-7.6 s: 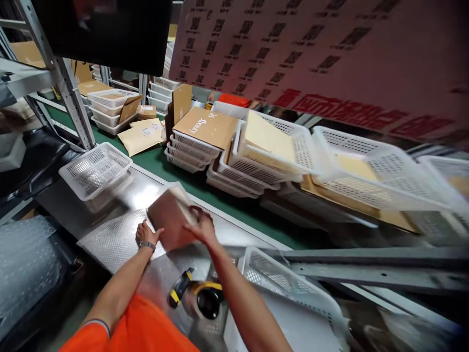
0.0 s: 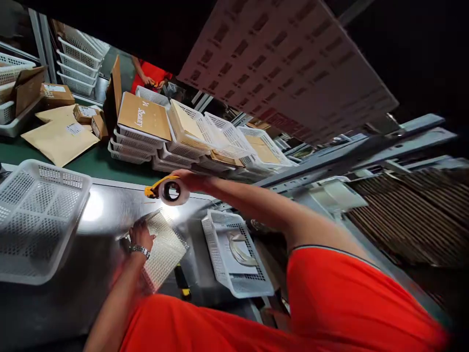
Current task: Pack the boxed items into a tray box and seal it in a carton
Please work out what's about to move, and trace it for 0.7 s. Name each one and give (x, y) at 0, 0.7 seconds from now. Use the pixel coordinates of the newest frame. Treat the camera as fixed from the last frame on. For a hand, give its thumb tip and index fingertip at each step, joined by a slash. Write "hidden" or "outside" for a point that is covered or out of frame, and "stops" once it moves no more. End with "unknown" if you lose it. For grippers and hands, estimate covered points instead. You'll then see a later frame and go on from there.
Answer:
small flat boxed item: (160, 248) (175, 266)
clear bubble wrap bag: (158, 250) (172, 268)
yellow tape dispenser with clear tape: (169, 191) (203, 247)
left hand: (151, 234)/(146, 221) (182, 233)/(174, 222)
right hand: (165, 179)/(167, 179) (208, 234)/(207, 236)

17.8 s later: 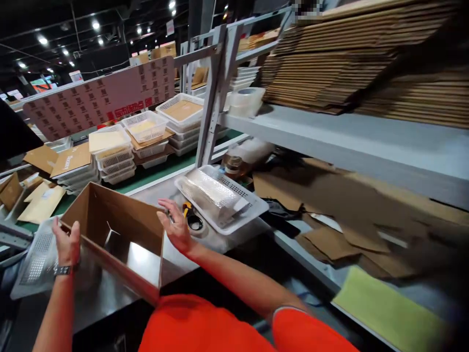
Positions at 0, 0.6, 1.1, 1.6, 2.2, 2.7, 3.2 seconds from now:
brown cardboard carton: (117, 238) (115, 257) (121, 259) (116, 252) (124, 258) (122, 259) (125, 251)
left hand: (75, 221)/(63, 215) (67, 261)/(70, 251) (80, 294)/(86, 253) unknown
right hand: (156, 220)/(152, 212) (122, 268)/(133, 267) (132, 278)/(138, 276) (119, 238)/(113, 239) (149, 257)/(138, 242) (154, 241)/(150, 227) (184, 234)/(187, 220)

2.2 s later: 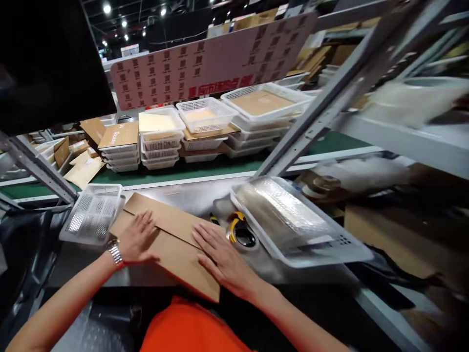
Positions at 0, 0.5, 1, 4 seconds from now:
yellow tape dispenser with clear tape: (241, 233) (241, 233) (242, 231) (216, 233)
brown cardboard carton: (169, 244) (165, 245) (170, 239) (205, 251)
left hand: (157, 256)/(155, 217) (154, 270)/(160, 226) (165, 267)/(169, 226) (154, 210)/(153, 220)
right hand: (199, 255)/(187, 234) (207, 240)/(200, 223) (228, 241)/(235, 228) (210, 233)/(202, 222)

